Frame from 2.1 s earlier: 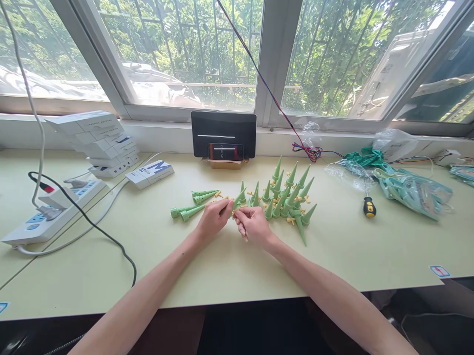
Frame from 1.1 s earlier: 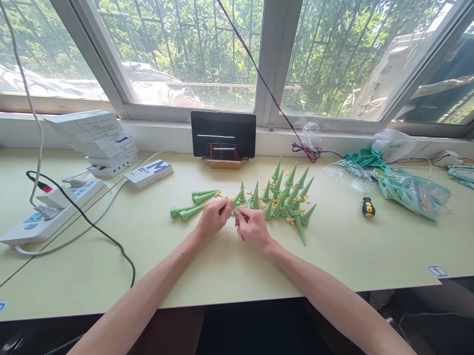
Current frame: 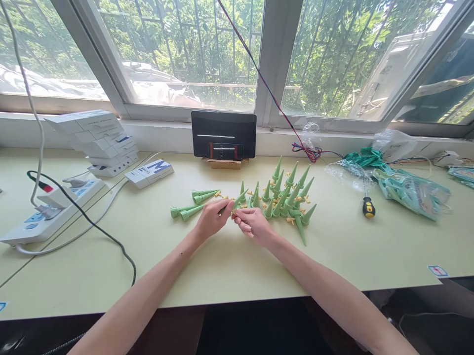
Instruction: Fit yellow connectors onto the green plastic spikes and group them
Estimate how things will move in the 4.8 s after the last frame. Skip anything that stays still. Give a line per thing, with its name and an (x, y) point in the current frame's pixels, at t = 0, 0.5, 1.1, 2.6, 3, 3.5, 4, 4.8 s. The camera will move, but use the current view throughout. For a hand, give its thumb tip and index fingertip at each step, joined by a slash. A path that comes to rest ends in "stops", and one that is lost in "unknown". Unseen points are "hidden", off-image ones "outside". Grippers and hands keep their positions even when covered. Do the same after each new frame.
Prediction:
right hand: (234, 209)/(235, 221) (234, 211)/(241, 229) (233, 210)/(239, 225) (233, 210)/(238, 224) (234, 209)/(238, 224) (234, 214)/(241, 230) (234, 210)/(240, 226) (234, 210)/(240, 225)

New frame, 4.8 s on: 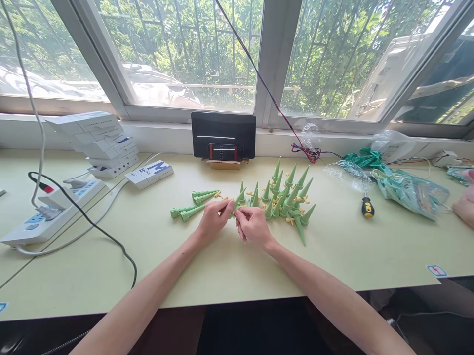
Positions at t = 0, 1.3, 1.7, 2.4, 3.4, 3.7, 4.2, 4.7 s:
green plastic spike: (238, 199) (237, 197) (237, 197) (219, 211) (218, 217) stops
left hand: (232, 202)/(224, 217) (234, 202)/(233, 212) (234, 201)/(231, 211) (224, 203)/(223, 193) (222, 198)/(230, 198) (231, 210)/(231, 211) (234, 215)/(234, 218) (234, 211)/(232, 215)
right hand: (233, 210)/(239, 226) (232, 212)/(235, 211) (233, 211)/(235, 212) (238, 205)/(241, 219) (240, 205)/(240, 221) (240, 207)/(240, 223) (241, 205)/(240, 220) (239, 206)/(238, 207)

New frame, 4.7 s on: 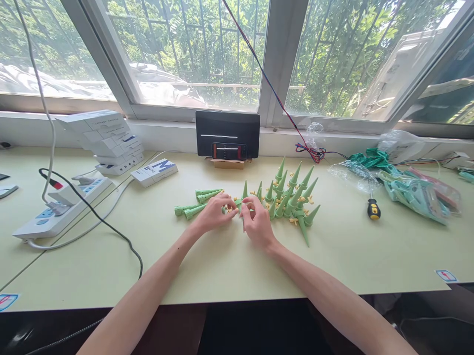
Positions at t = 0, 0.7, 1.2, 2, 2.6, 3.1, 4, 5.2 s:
green plastic spike: (222, 215) (222, 215) (222, 215) (222, 215) (223, 213) (224, 202) (227, 200) (230, 203)
left hand: (237, 210)/(236, 213) (239, 205)/(237, 211) (239, 205)/(233, 214) (229, 199)/(225, 206) (228, 208)/(228, 204) (228, 196)/(227, 195) (232, 196)/(230, 192) (235, 198)/(234, 196)
right hand: (243, 205)/(241, 206) (240, 207)/(236, 206) (236, 211)/(235, 207) (238, 208)/(241, 211) (236, 211)/(237, 213) (237, 209)/(238, 211) (235, 211)/(235, 213) (235, 211)/(236, 220)

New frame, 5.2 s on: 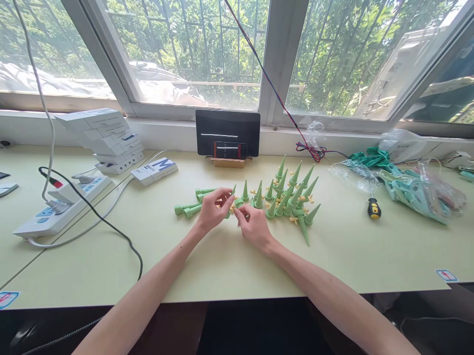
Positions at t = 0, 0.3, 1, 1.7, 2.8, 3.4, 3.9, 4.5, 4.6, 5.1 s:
left hand: (235, 197)/(234, 194) (235, 198)/(235, 194) (236, 198)/(236, 195) (232, 194)/(231, 191) (235, 198)/(236, 194) (235, 197)/(234, 193) (238, 199)/(237, 191) (244, 207)/(245, 205) stops
right hand: (235, 210)/(236, 219) (237, 207)/(239, 222) (233, 209)/(239, 228) (229, 214)/(243, 229) (236, 208)/(238, 222) (234, 211)/(234, 217) (240, 205)/(240, 220) (245, 199)/(245, 218) (245, 199)/(246, 216) (244, 200)/(248, 214)

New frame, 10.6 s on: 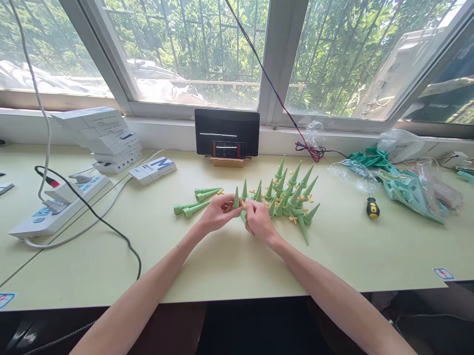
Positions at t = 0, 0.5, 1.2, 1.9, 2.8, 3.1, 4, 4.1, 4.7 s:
green plastic spike: (236, 201) (235, 201) (230, 203) (234, 201) (233, 202) (233, 202) (236, 207) (237, 209) (240, 211)

